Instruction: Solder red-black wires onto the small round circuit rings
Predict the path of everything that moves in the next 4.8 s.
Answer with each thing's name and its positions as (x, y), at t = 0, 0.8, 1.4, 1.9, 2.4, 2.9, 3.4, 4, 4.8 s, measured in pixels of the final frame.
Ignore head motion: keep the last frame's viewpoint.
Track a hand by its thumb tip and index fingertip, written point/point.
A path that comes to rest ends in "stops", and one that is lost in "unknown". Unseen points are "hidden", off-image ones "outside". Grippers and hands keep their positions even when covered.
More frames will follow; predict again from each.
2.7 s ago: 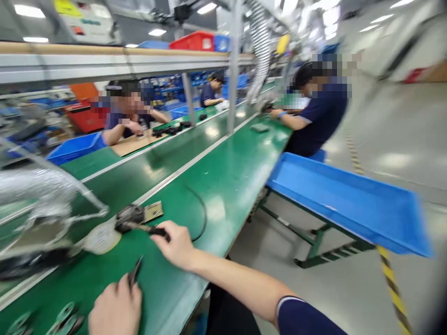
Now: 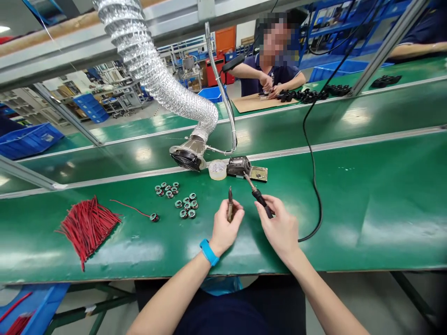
corded soldering iron with black and gray handle: (264, 204) (278, 205) (292, 205) (291, 208) (362, 224) (294, 223) (289, 233) (274, 242) (308, 223)
small pliers with brown handles: (230, 207) (250, 195) (227, 219) (227, 218) (228, 218) (227, 219) (239, 217) (233, 212) (245, 214)
left hand: (243, 209)/(240, 207) (278, 203)/(264, 201) (241, 220)/(236, 219) (242, 221)/(236, 218) (243, 221)/(237, 219) (242, 222)/(237, 220) (253, 220)/(248, 222) (243, 217)/(233, 227) (255, 216)/(253, 215)
right hand: (257, 203)/(260, 198) (275, 207)/(273, 193) (282, 197)/(281, 196) (279, 199)/(280, 195) (322, 208)/(331, 196) (276, 214)/(278, 207) (271, 226)/(269, 216) (276, 238)/(258, 234) (311, 204)/(295, 210)

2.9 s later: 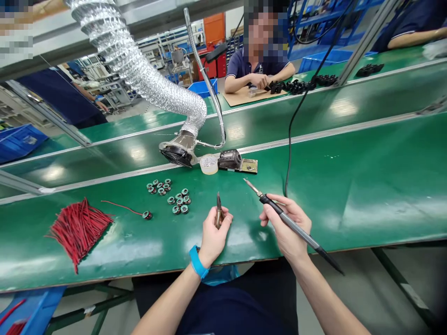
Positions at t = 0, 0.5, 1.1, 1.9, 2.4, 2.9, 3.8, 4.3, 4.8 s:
corded soldering iron with black and gray handle: (279, 211) (275, 221) (261, 230) (292, 210) (286, 210) (278, 217) (279, 213) (280, 204) (301, 200)
small pliers with brown handles: (219, 212) (228, 208) (223, 205) (234, 205) (238, 206) (247, 209) (244, 212) (233, 206) (220, 209)
left hand: (233, 214)/(228, 213) (241, 211)/(238, 214) (232, 208)/(223, 219) (243, 207)/(242, 206) (242, 213)/(244, 215) (257, 214)/(256, 220) (249, 216)/(253, 214) (240, 211)/(241, 205) (226, 210)/(228, 206)
right hand: (263, 204)/(266, 196) (259, 215)/(256, 206) (262, 227)/(246, 223) (293, 192)/(280, 198) (275, 200)/(276, 196) (264, 211)/(264, 206) (277, 201)/(269, 207) (280, 193)/(270, 195) (286, 189)/(292, 190)

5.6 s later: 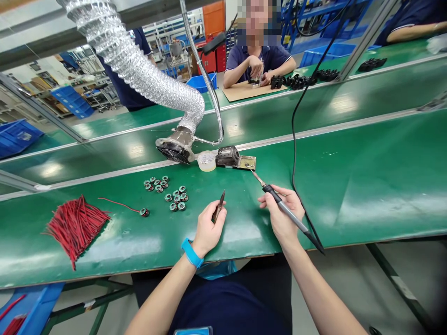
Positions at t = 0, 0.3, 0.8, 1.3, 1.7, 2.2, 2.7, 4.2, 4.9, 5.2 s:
corded soldering iron with black and gray handle: (279, 202) (282, 203) (278, 205) (274, 206) (278, 208) (290, 214) (286, 221) (282, 214) (279, 215) (274, 209)
small pliers with brown handles: (219, 208) (219, 209) (220, 209) (224, 207) (224, 207) (229, 203) (238, 201) (217, 195) stops
left hand: (224, 209)/(226, 204) (225, 210)/(226, 205) (225, 211)/(226, 205) (225, 212)/(224, 204) (227, 206)/(224, 200) (226, 207)/(234, 212) (236, 204)/(241, 212) (217, 197)/(220, 197) (218, 200)/(221, 197) (233, 203)/(231, 196)
right hand: (264, 193)/(271, 187) (271, 195)/(272, 197) (265, 195)/(268, 189) (261, 200)/(266, 190) (274, 201)/(269, 195) (288, 205)/(278, 202) (285, 211)/(273, 207) (266, 205)/(270, 201) (265, 207)/(267, 201) (264, 207)/(266, 191)

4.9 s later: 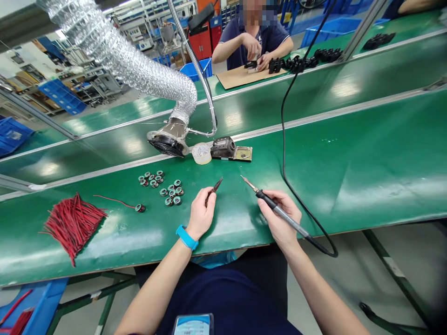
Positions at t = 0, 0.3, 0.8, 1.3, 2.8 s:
corded soldering iron with black and gray handle: (274, 207) (269, 200) (259, 203) (240, 192) (251, 201)
left hand: (213, 193)/(216, 190) (228, 196)/(226, 188) (260, 196)/(258, 206) (237, 183)/(239, 186) (253, 189)/(255, 188)
right hand: (259, 198)/(262, 193) (259, 198)/(261, 182) (234, 214)/(263, 188) (244, 230)/(252, 208) (250, 219)/(250, 229)

